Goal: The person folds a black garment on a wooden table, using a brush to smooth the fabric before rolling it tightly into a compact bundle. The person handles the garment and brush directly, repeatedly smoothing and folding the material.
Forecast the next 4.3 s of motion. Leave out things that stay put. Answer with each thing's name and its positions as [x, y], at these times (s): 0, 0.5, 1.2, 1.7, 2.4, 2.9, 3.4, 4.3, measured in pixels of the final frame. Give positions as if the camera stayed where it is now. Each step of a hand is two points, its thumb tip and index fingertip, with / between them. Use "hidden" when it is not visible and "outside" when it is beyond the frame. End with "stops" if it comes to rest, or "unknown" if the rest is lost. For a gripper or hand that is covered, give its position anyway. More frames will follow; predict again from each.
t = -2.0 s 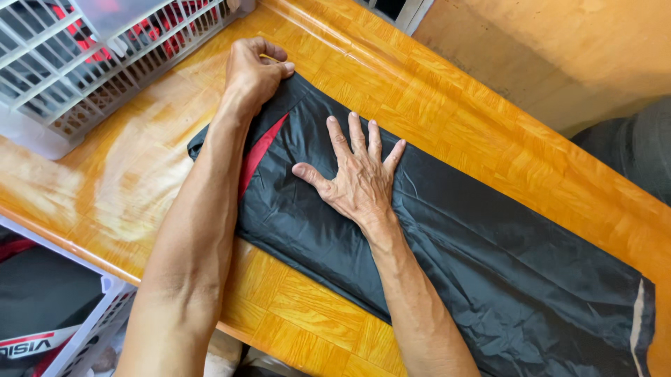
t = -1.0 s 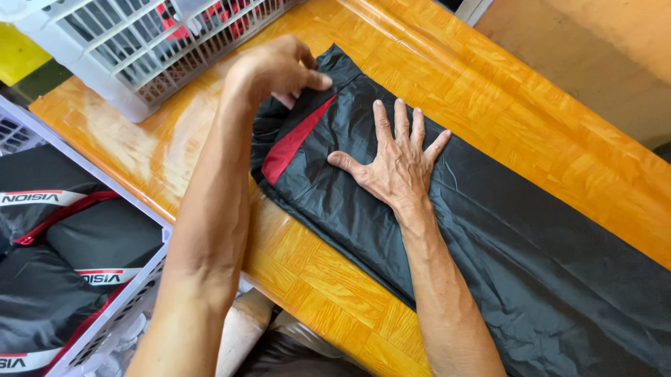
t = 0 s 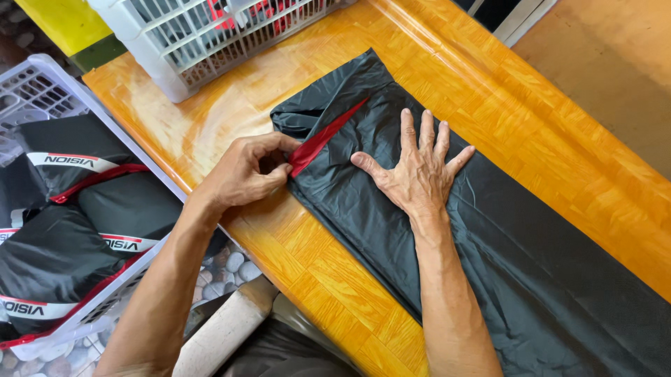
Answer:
black trousers with red patch: [467, 236] [476, 241] [480, 244] [477, 245] [489, 256] [477, 266] [473, 242] [456, 242]
left hand: [279, 177]/[311, 163] [277, 171]/[301, 149] [292, 174]/[307, 152] [306, 171]/[304, 144] [431, 146]/[423, 119] [428, 161]/[414, 109] [412, 153]/[408, 105] [350, 156]/[357, 149]
right hand: [354, 165]/[408, 117] [357, 165]/[409, 118] [358, 165]/[409, 118] [355, 167]/[409, 119] [361, 175]/[427, 122] [411, 182]/[468, 157] [390, 141]/[418, 120] [381, 171]/[411, 124]

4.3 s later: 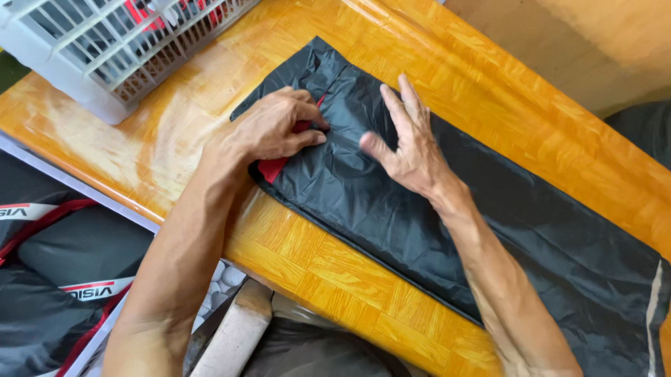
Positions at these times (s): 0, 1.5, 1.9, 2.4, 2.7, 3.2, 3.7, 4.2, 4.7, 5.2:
black trousers with red patch: [440, 209] [489, 231] [474, 214] [481, 208] [475, 203] [474, 202] [476, 198] [478, 198] [476, 198] [472, 208]
left hand: [323, 145]/[328, 136] [407, 100]/[427, 75] [356, 199]/[343, 182] [349, 143]/[325, 127] [341, 112]/[335, 97] [351, 96]/[344, 99] [347, 83]/[348, 82] [356, 86]/[353, 77] [339, 72]/[339, 69] [355, 82]/[358, 80]
right hand: [359, 155]/[378, 102] [569, 254]/[568, 226] [575, 239]/[577, 213] [595, 228]/[599, 204] [592, 226]/[599, 192] [584, 225]/[588, 203] [588, 225]/[590, 206] [587, 225]/[593, 216] [581, 226]/[583, 211] [563, 240]/[551, 226]

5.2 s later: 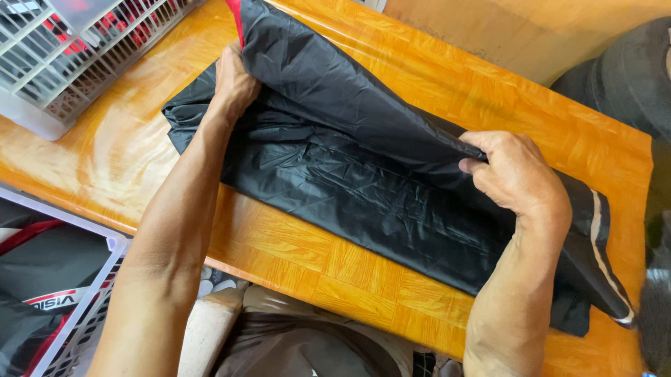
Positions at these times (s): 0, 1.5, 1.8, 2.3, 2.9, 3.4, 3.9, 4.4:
black trousers with red patch: [390, 162] [389, 168] [390, 173] [390, 179] [396, 174] [410, 176] [400, 160] [401, 166]
left hand: [267, 70]/[272, 70] [236, 27]/[250, 47] [194, 15]/[205, 36] [244, 132]/[185, 88] [362, 236]/[377, 217] [381, 182]/[382, 175] [369, 183]/[378, 176] [362, 213]/[376, 205]
right hand: [468, 172]/[457, 163] [453, 185]/[440, 172] [438, 213]/[410, 203] [408, 230]/[402, 220] [407, 229]/[410, 216] [406, 272]/[415, 256] [513, 245]/[521, 234] [604, 298]/[582, 273]

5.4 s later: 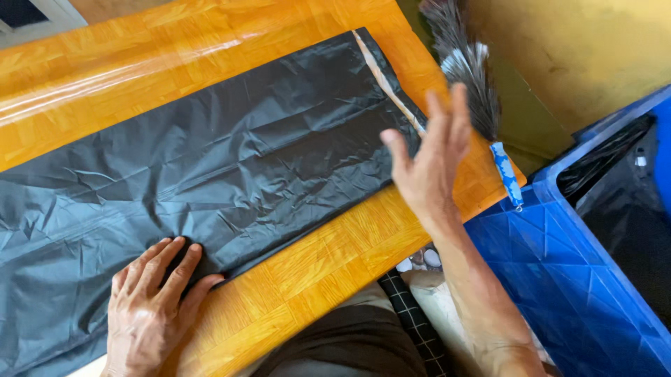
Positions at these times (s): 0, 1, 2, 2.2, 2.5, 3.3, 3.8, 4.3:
black trousers with red patch: [178, 188] [164, 191] [182, 177] [184, 179] [195, 158] [182, 175] [171, 207] [190, 203]
left hand: [218, 280]/[197, 254] [232, 234]/[190, 159] [237, 232]/[185, 157] [236, 231]/[185, 155] [233, 231]/[184, 153] [237, 230]/[186, 154] [240, 231]/[181, 155] [154, 184]/[85, 167]
right hand: [383, 139]/[422, 103] [180, 220]/[164, 154] [238, 183]/[236, 123] [311, 121]/[324, 78] [237, 227]/[231, 147] [373, 138]/[391, 106] [148, 162]/[156, 128] [150, 170]/[154, 117]

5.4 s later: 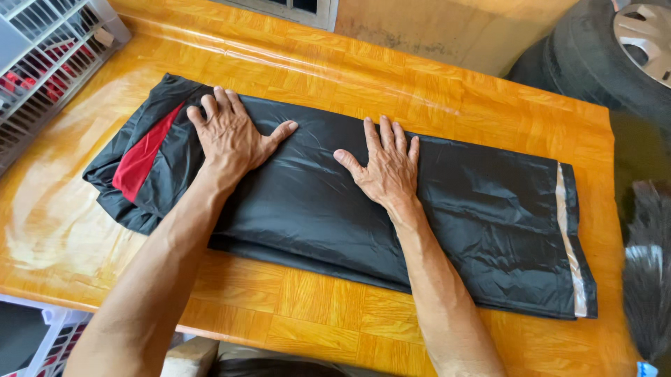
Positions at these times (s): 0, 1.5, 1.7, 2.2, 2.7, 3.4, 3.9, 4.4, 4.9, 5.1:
left hand: [297, 129]/[231, 98] [277, 120]/[204, 88] [275, 121]/[215, 84] [315, 139]/[286, 109] [255, 101]/[203, 91] [306, 192]/[270, 149] [225, 183]/[187, 147] [139, 204]/[76, 182] [148, 224]/[91, 197] [143, 225]/[89, 200]
right hand: [339, 157]/[368, 126] [339, 157]/[368, 126] [339, 156]/[368, 127] [340, 156]/[368, 126] [340, 158]/[369, 127] [340, 158]/[368, 125] [339, 157]/[369, 126] [340, 156]/[369, 126] [331, 167]/[363, 133] [311, 181]/[347, 135]

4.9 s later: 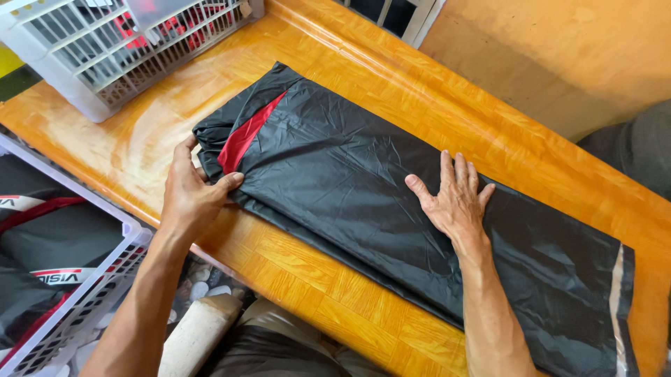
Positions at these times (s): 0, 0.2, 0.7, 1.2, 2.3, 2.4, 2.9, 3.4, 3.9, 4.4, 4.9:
black trousers with red patch: [409, 215] [409, 215] [414, 217] [412, 217] [374, 207] [387, 206] [398, 214] [405, 218] [406, 226] [405, 220] [406, 219]
left hand: [240, 177]/[200, 139] [236, 177]/[197, 141] [254, 178]/[196, 122] [361, 190]/[348, 152] unknown
right hand: [413, 180]/[447, 159] [397, 186]/[437, 156] [340, 221]/[375, 167] [339, 220]/[372, 168] [547, 231]/[583, 232] [547, 230]/[585, 231] [553, 234]/[590, 235] [556, 233]/[591, 235] [556, 235]/[591, 236] [553, 233]/[588, 233] [562, 238]/[595, 238]

